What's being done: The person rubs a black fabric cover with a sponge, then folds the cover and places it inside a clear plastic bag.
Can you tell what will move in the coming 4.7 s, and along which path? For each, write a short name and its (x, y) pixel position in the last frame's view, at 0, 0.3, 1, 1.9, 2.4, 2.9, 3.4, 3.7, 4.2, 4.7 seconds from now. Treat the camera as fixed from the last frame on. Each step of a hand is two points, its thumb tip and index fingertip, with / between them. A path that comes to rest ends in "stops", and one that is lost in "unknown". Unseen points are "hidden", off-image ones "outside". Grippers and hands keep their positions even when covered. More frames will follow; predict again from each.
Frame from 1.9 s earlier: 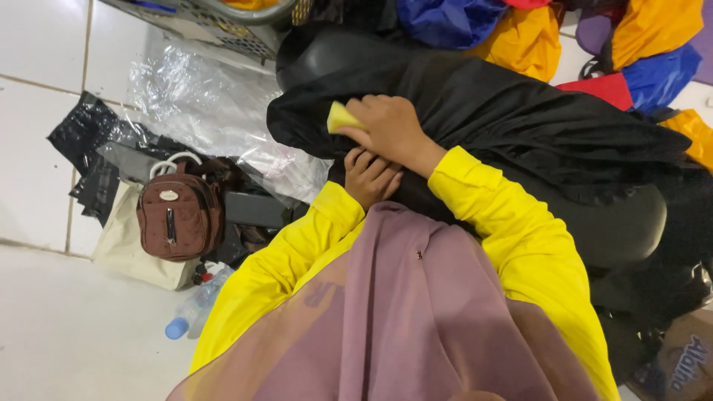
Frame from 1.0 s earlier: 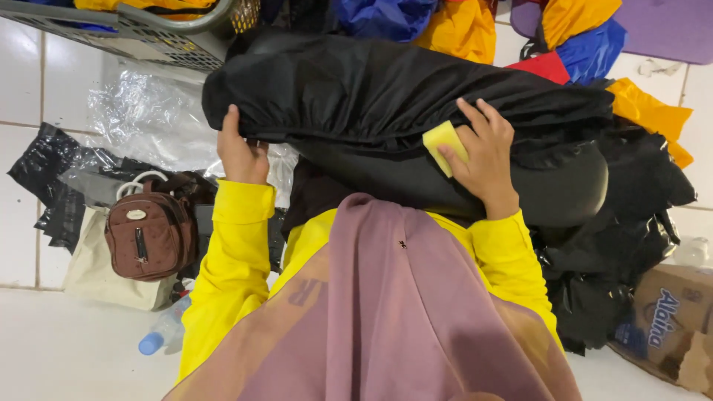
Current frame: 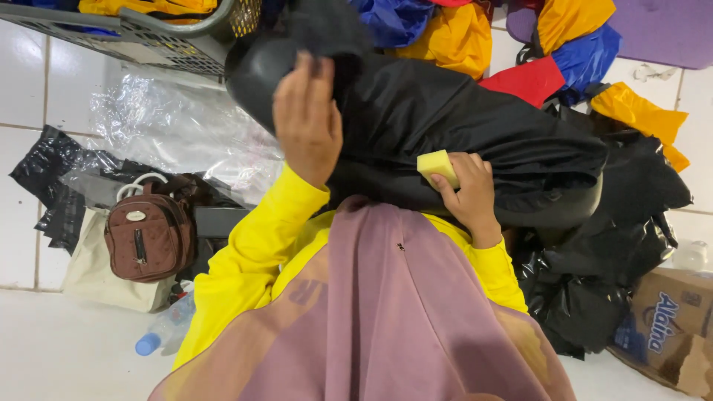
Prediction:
yellow sponge: (437, 168) (435, 171) (359, 121) (349, 68) (515, 113) (584, 195) (569, 209) (581, 209) (417, 166) (483, 152)
black fabric cover: (440, 117) (444, 123) (449, 132) (452, 134) (431, 139) (452, 146) (432, 141) (434, 147) (389, 130) (396, 134)
left hand: (330, 94)/(300, 62) (384, 141)/(408, 125) (375, 169)/(379, 144) (381, 178)/(381, 153) (381, 185)/(381, 157) (446, 197)/(457, 153) (447, 187)/(453, 174) (467, 229)/(491, 204) (441, 230)/(448, 226) (446, 223)/(458, 208)
right hand: (433, 177)/(441, 160) (430, 177)/(441, 167) (359, 134)/(367, 111) (348, 77)/(366, 68) (498, 124)/(525, 117) (583, 195)/(601, 184) (551, 207)/(564, 207) (566, 203)/(572, 200) (410, 172)/(425, 170) (502, 144)/(457, 129)

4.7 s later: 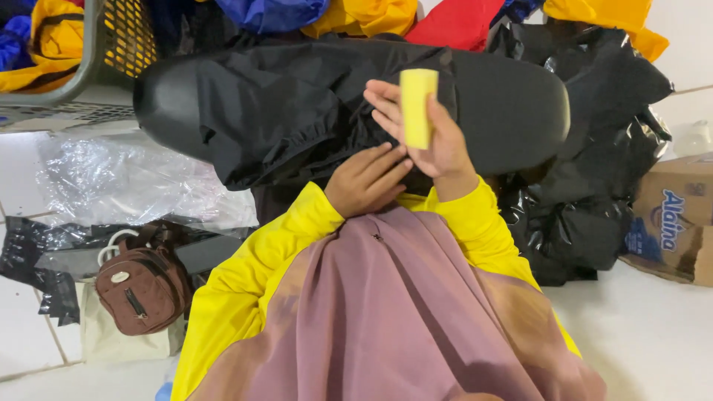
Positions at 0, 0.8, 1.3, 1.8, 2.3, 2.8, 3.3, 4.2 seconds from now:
yellow sponge: (418, 107) (423, 102) (446, 90) (496, 87) (450, 129) (455, 114) (358, 116) (413, 88)
black fabric cover: (323, 115) (322, 110) (325, 114) (325, 119) (327, 118) (320, 106) (297, 111) (293, 109)
left hand: (406, 191)/(412, 172) (395, 173)/(392, 140) (391, 175)/(388, 144) (388, 177)/(386, 147) (384, 168)/(375, 153) (384, 165)/(367, 152) (376, 176)/(369, 159) (358, 151)/(334, 118)
right hand: (433, 92)/(386, 89) (411, 110)/(436, 97) (433, 97)/(459, 93) (476, 88)/(494, 95) (443, 133)/(449, 100) (456, 116)/(446, 103) (361, 115)/(341, 97) (414, 88)/(397, 69)

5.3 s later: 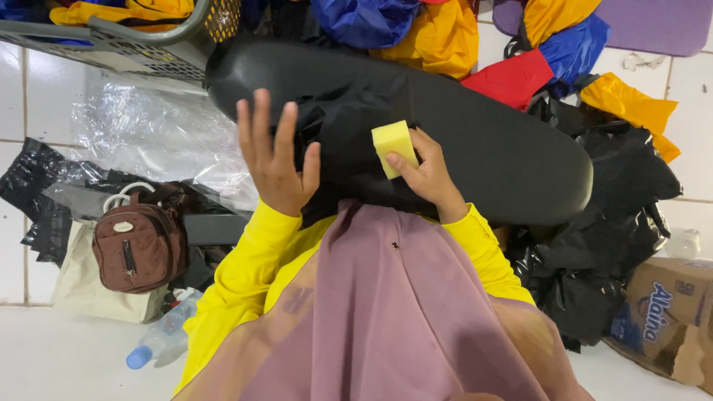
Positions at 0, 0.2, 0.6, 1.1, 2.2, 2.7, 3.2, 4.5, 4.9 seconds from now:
yellow sponge: (394, 148) (397, 147) (369, 126) (392, 77) (368, 139) (384, 119) (434, 92) (441, 87) (468, 81)
black fabric cover: (351, 134) (349, 137) (343, 150) (353, 135) (391, 129) (391, 143) (389, 140) (393, 140) (388, 78)
left hand: (313, 136)/(285, 102) (319, 119)/(312, 93) (318, 111)/(318, 115) (323, 116)/(302, 103) (350, 141)/(358, 126) (345, 140)/(356, 129) (345, 142)/(355, 131) (365, 138)/(348, 142) (350, 106)/(352, 127)
right hand: (388, 156)/(390, 153) (390, 157)/(395, 155) (370, 133)/(390, 111) (385, 91)/(410, 83) (365, 152)/(382, 136) (389, 126)/(389, 89) (422, 103)/(430, 68) (431, 86)/(447, 67) (453, 75)/(474, 55)

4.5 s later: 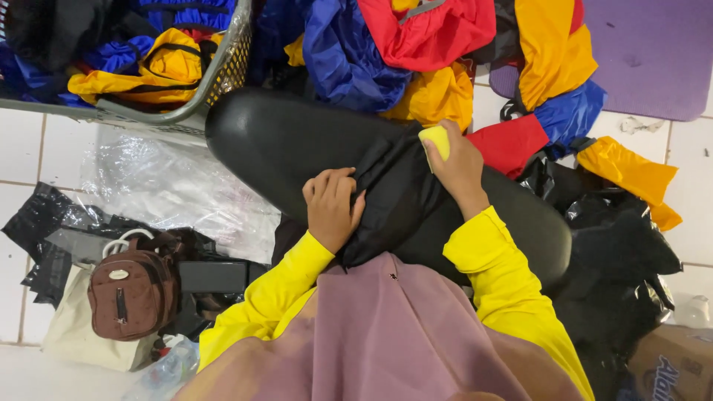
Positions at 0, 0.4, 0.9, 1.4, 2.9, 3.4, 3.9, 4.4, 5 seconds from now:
yellow sponge: (435, 144) (457, 141) (395, 180) (421, 154) (490, 220) (507, 212) stops
black fabric cover: (392, 189) (383, 141) (399, 164) (379, 174) (407, 171) (413, 183) (415, 209) (390, 196) (377, 191)
left hand: (366, 188)/(350, 191) (351, 163)/(351, 182) (404, 223)/(394, 230) (394, 214)/(400, 213) (380, 160)/(379, 128) (382, 182)/(382, 179) (407, 185)/(410, 160) (358, 218)/(366, 206) (360, 178)/(343, 202)
right hand: (426, 141)/(441, 125) (445, 134)/(463, 118) (397, 177)/(411, 153) (416, 152)/(429, 130) (480, 206)/(487, 202) (423, 197)/(484, 160) (443, 215)/(445, 207) (404, 224)/(407, 213) (369, 194)/(384, 160)

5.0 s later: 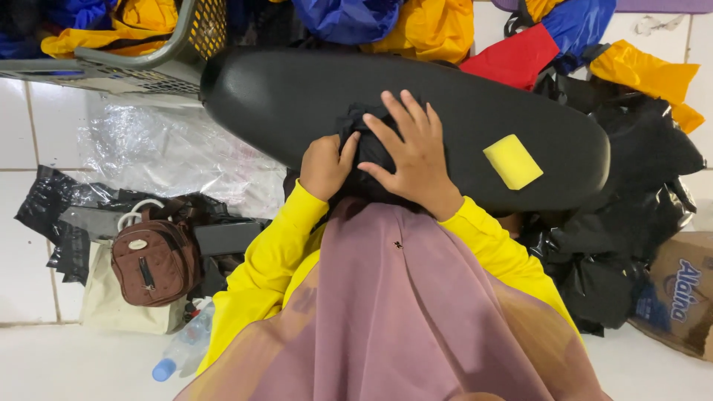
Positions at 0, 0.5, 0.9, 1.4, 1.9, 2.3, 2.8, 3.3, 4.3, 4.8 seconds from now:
black fabric cover: (373, 150) (368, 142) (373, 140) (378, 141) (377, 147) (381, 145) (390, 150) (384, 147) (382, 149) (376, 150)
clear plastic bag: hidden hidden hidden hidden (308, 100) (369, 91) (342, 119) (340, 119) (316, 112) (309, 107)
left hand: (354, 137)/(338, 165) (242, 118)/(242, 113) (246, 169)/(222, 161) (191, 159)/(185, 151) (301, 84)/(276, 25) (360, 95)/(344, 44) (369, 164)/(314, 91) (326, 157)/(324, 131) (262, 164)/(238, 134) (293, 146)/(286, 144)
right hand: (363, 157)/(376, 115) (357, 146)/(361, 104) (364, 139)/(377, 105) (368, 137)/(386, 119) (373, 137)/(389, 121) (377, 144)/(394, 122) (383, 136)/(398, 117) (381, 133)/(391, 114) (371, 133)/(392, 116) (367, 133)/(390, 114)

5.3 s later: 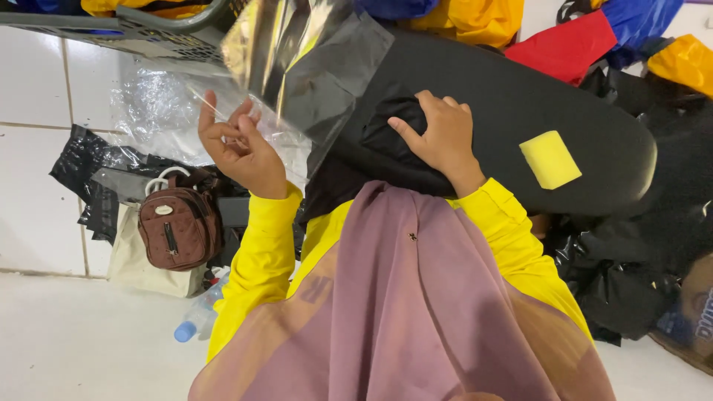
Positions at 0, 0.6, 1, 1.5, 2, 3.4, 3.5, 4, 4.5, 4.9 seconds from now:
black fabric cover: (401, 128) (399, 131) (411, 136) (424, 135) (424, 133) (423, 132) (423, 132) (424, 132) (415, 140) (382, 154)
clear plastic bag: (310, 72) (320, 76) (324, 77) (323, 74) (317, 69) (288, 65) (277, 67) (325, 67) stops
left hand: (244, 118)/(234, 133) (282, 117)/(242, 99) (297, 112)/(283, 105) (293, 113)/(288, 90) (298, 118)/(291, 101) (291, 108)/(181, 94) (285, 104)/(210, 82) (384, 154)/(372, 124) (359, 128)/(356, 122) (359, 117)/(358, 117)
right hand: (391, 117)/(415, 103) (391, 118)/(414, 102) (403, 125)/(427, 112) (421, 123)/(444, 112) (420, 122)/(444, 114) (418, 124)/(446, 110) (419, 124)/(448, 108) (427, 116)/(450, 112) (432, 122)/(416, 115) (378, 150)/(394, 130)

